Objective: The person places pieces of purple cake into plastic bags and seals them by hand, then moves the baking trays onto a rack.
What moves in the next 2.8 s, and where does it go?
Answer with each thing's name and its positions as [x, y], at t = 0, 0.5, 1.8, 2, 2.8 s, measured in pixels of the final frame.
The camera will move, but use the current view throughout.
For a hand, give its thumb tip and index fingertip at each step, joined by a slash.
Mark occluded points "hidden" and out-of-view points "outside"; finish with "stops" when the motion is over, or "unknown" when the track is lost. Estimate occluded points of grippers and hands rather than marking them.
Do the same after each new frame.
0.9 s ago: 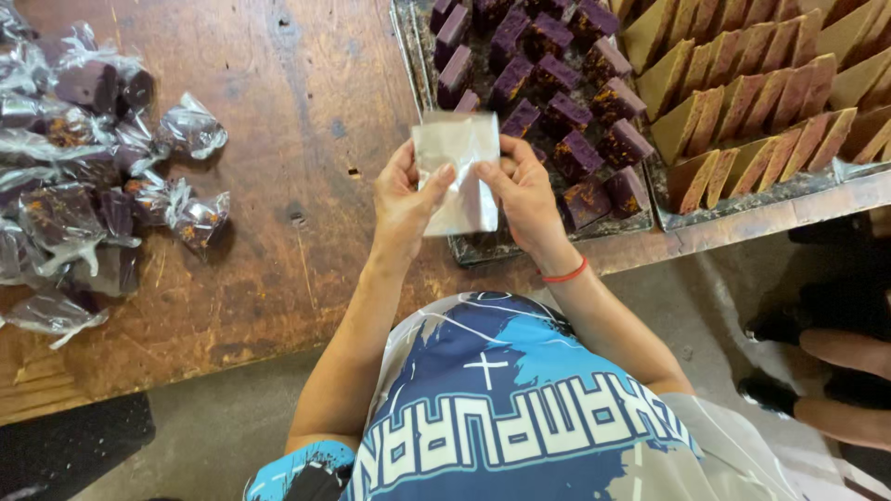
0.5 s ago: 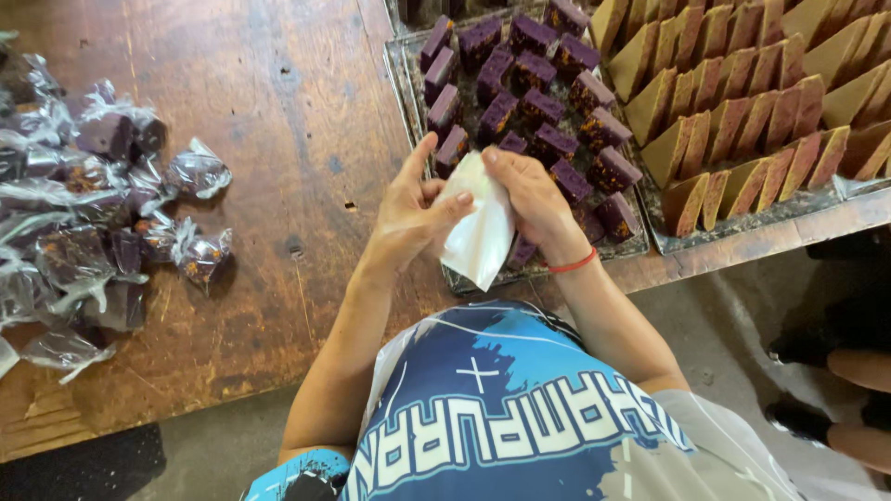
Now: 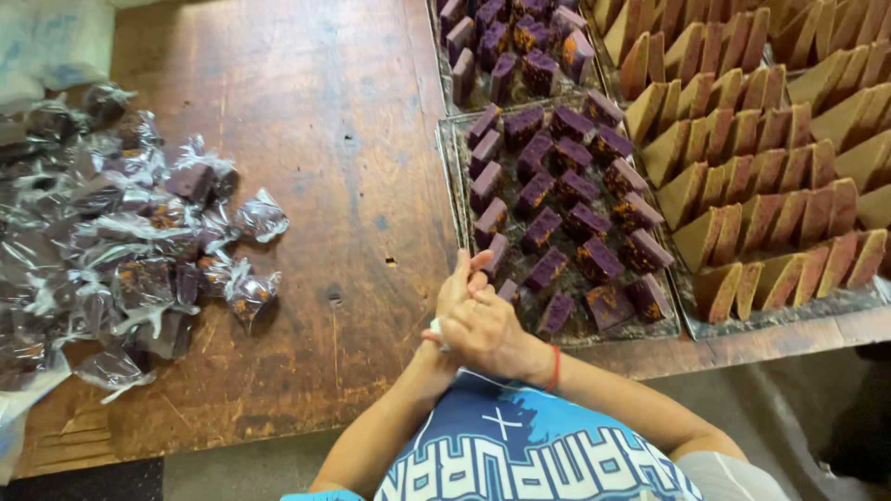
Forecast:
clear plastic bag: [437, 331] hidden [491, 248] [491, 245] [437, 243]
purple cake piece: [540, 228] [540, 228] hidden hidden [487, 232]
left hand: [472, 246]/[497, 252] [430, 228]/[453, 228] [478, 219]/[481, 199] [484, 227]/[485, 228] [410, 264]/[416, 244]
right hand: [432, 338]/[451, 333] [469, 281]/[466, 273] [499, 216]/[503, 227] [512, 206]/[525, 195] [503, 235]/[506, 209]

